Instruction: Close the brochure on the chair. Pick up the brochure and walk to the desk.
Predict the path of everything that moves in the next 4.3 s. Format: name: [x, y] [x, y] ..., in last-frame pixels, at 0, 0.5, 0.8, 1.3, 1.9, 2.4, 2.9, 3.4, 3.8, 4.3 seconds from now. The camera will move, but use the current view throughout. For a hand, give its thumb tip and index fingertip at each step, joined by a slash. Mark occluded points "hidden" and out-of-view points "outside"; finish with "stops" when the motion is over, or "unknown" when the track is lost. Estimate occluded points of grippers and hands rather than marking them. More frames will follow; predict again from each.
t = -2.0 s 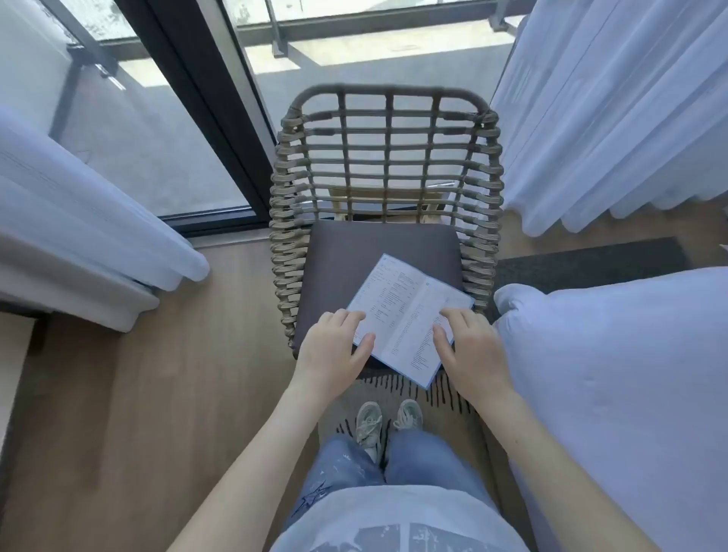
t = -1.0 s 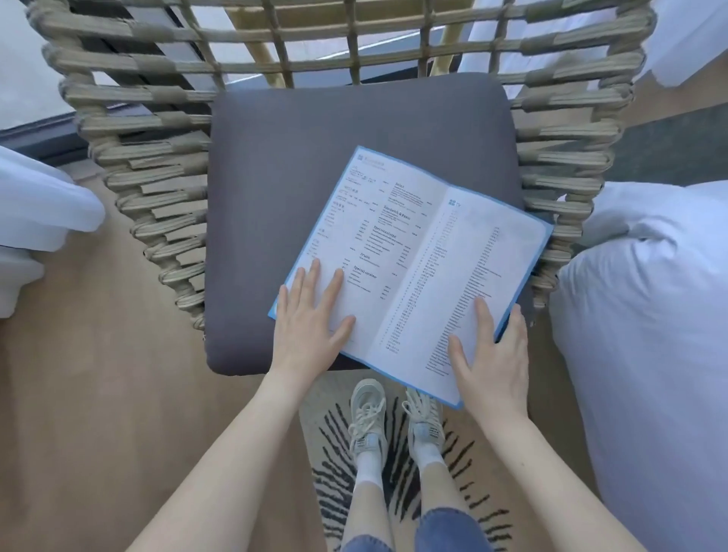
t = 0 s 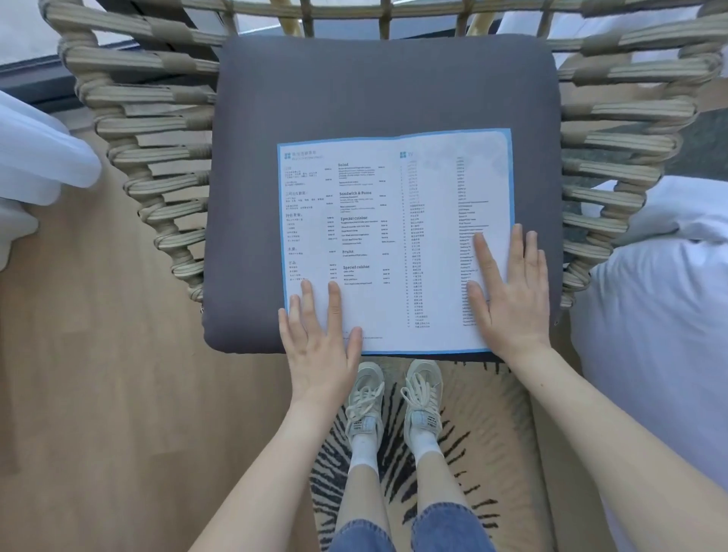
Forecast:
white brochure with blue border: [399, 244] [401, 246] [401, 247] [398, 249] [450, 246] [462, 242] [458, 245] [453, 246] [452, 242] [458, 244]
left hand: [353, 327]/[327, 288] [333, 317]/[316, 274] [323, 299]/[287, 259] [327, 299]/[296, 251] [444, 294]/[450, 233] [523, 283]/[499, 229] [483, 292]/[473, 247] [437, 284]/[419, 236] [431, 283]/[415, 239] [442, 181]/[430, 138]
right hand: [476, 275]/[485, 233] [479, 278]/[493, 227] [461, 300]/[472, 247] [458, 303]/[470, 253] [487, 282]/[486, 247] [553, 262]/[549, 230] [520, 272]/[525, 235] [472, 282]/[477, 240] [467, 282]/[476, 240] [479, 187]/[487, 146]

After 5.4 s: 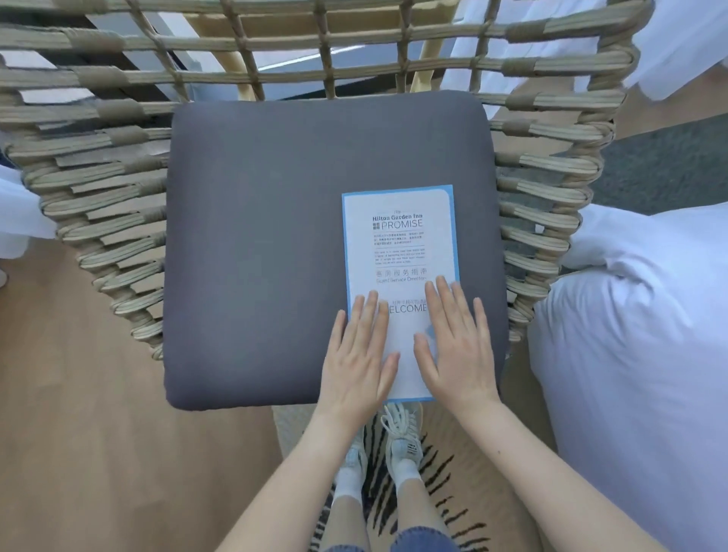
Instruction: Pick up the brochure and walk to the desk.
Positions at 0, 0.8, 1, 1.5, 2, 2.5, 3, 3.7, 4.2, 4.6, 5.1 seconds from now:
white brochure with blue border: [403, 291] [403, 293] [403, 295] [418, 340] hidden hidden hidden hidden hidden hidden hidden
left hand: [392, 348]/[380, 304] [366, 321]/[341, 277] [383, 318]/[362, 275] [372, 357]/[370, 308] unknown
right hand: [421, 330]/[431, 284] [437, 309]/[460, 263] [423, 314]/[445, 271] [467, 346]/[470, 290] unknown

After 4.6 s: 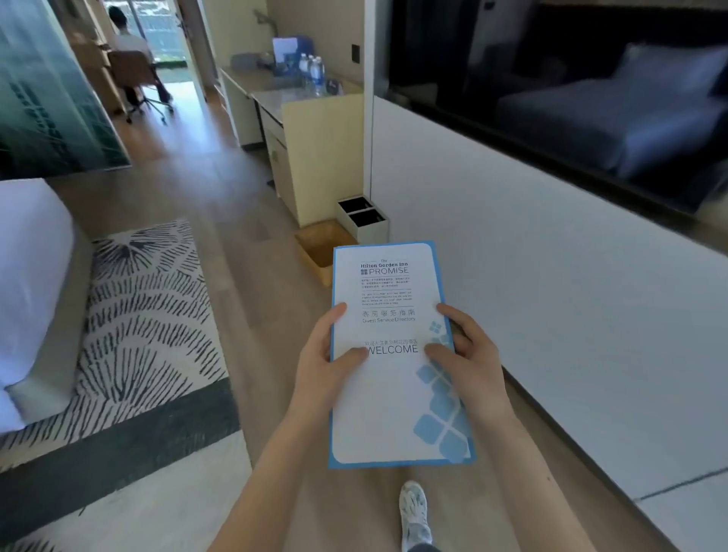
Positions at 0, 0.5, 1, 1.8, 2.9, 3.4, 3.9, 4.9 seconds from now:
white brochure with blue border: [394, 349] [322, 228] [247, 169] [228, 105] [196, 76] [193, 67] [196, 55] [251, 57]
left hand: [365, 352]/[349, 309] [306, 230]/[286, 209] [233, 174]/[218, 156] [218, 105]/[208, 95] [189, 75]/[184, 68] [186, 65]/[182, 60] [189, 53]/[189, 48] [248, 56]/[252, 50]
right hand: [430, 354]/[433, 312] [343, 227]/[335, 202] [263, 167]/[257, 149] [238, 105]/[237, 95] [205, 77]/[205, 68] [201, 68]/[202, 61] [203, 58]/[206, 52] [253, 60]/[258, 54]

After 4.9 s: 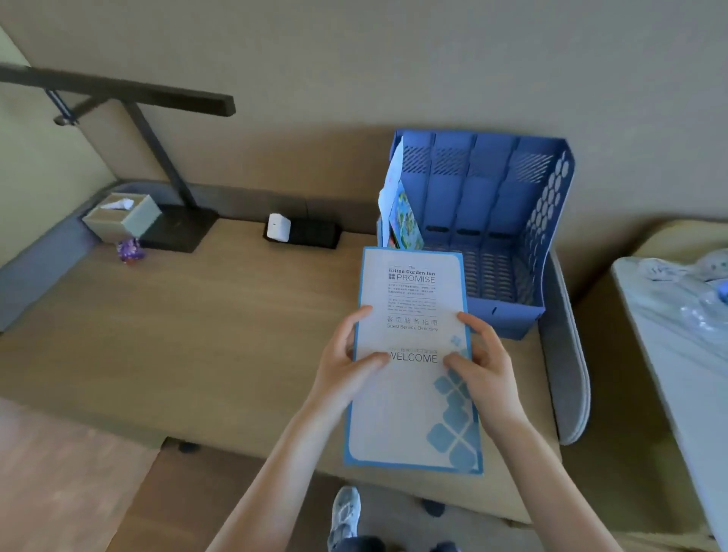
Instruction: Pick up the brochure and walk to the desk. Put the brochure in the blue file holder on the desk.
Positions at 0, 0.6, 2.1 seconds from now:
white brochure with blue border: [413, 354] [443, 251] [398, 211]
left hand: [383, 361]/[374, 313] [401, 257]/[414, 213] [409, 261]/[405, 222]
right hand: [449, 362]/[455, 322] [469, 276]/[489, 233] [416, 230]/[410, 192]

